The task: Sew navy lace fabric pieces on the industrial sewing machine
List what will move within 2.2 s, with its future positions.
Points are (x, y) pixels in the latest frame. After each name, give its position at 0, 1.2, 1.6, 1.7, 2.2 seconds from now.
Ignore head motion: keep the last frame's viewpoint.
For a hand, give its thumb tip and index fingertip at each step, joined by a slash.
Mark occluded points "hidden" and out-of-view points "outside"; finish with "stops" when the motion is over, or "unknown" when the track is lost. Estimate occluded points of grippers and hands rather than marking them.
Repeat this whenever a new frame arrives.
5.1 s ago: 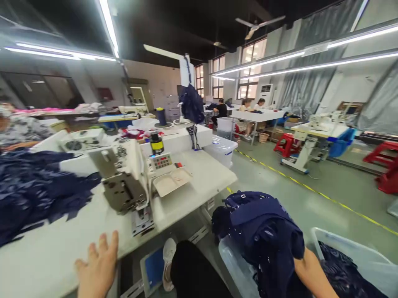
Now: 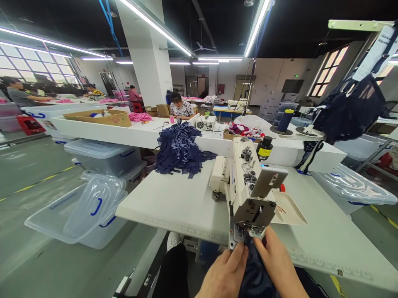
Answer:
left hand: (237, 269)/(245, 249) (234, 264)/(243, 247) (236, 262)/(241, 242) stops
right hand: (254, 231)/(254, 224) (247, 226)/(246, 222) (245, 222)/(243, 217) stops

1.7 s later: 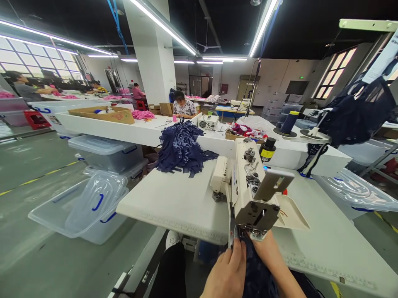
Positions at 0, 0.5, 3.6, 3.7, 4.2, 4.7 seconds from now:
navy lace fabric piece: hidden hidden outside outside (239, 280) (256, 286)
left hand: (235, 266)/(243, 244) (234, 264)/(243, 244) outside (265, 294)/outside (230, 248)/(236, 240) (240, 268)/(247, 249)

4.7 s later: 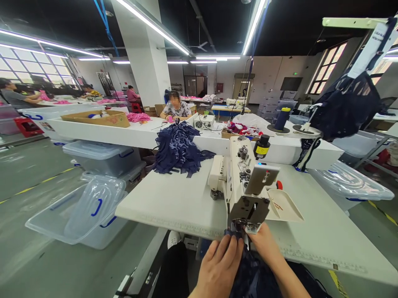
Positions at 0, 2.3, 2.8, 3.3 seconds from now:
navy lace fabric piece: (252, 276) hidden (171, 265) (171, 265)
right hand: (242, 224)/(238, 216) outside (210, 292)/outside outside

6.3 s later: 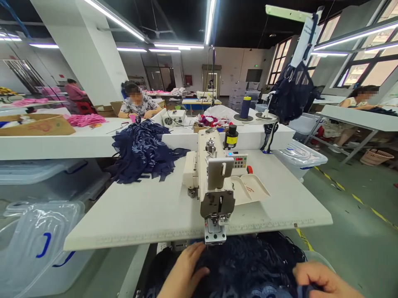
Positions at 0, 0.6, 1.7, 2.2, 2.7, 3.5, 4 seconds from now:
navy lace fabric piece: (239, 276) (222, 274) (220, 258) (222, 264) (195, 278) outside outside
left hand: (201, 266)/(207, 246) (202, 251)/(195, 267) (212, 254)/(216, 235) (195, 241)/(193, 223) unknown
right hand: (296, 289)/(304, 292) (228, 235)/(231, 238) unknown

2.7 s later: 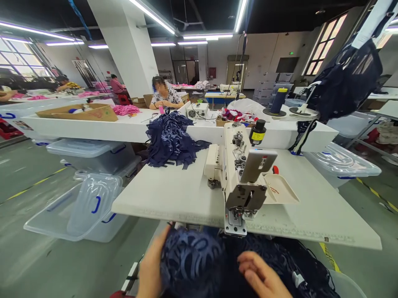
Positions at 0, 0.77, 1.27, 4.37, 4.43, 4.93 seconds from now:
navy lace fabric piece: (218, 260) (173, 267) (173, 267) hidden hidden hidden
navy lace fabric piece: hidden (255, 270) (255, 271) (181, 270) (180, 269) (174, 263)

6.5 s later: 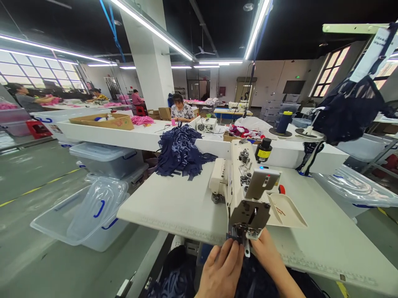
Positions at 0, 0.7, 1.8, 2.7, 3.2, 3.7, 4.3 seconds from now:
navy lace fabric piece: (252, 277) (247, 272) (194, 282) (186, 268) stops
navy lace fabric piece: hidden hidden hidden outside (256, 289) (255, 276) (252, 272)
left hand: (238, 266)/(243, 247) (239, 263)/(243, 244) (173, 265)/(178, 240) (236, 296)/outside unknown
right hand: (247, 227)/(241, 214) (245, 226)/(242, 217) (240, 288)/(233, 281) unknown

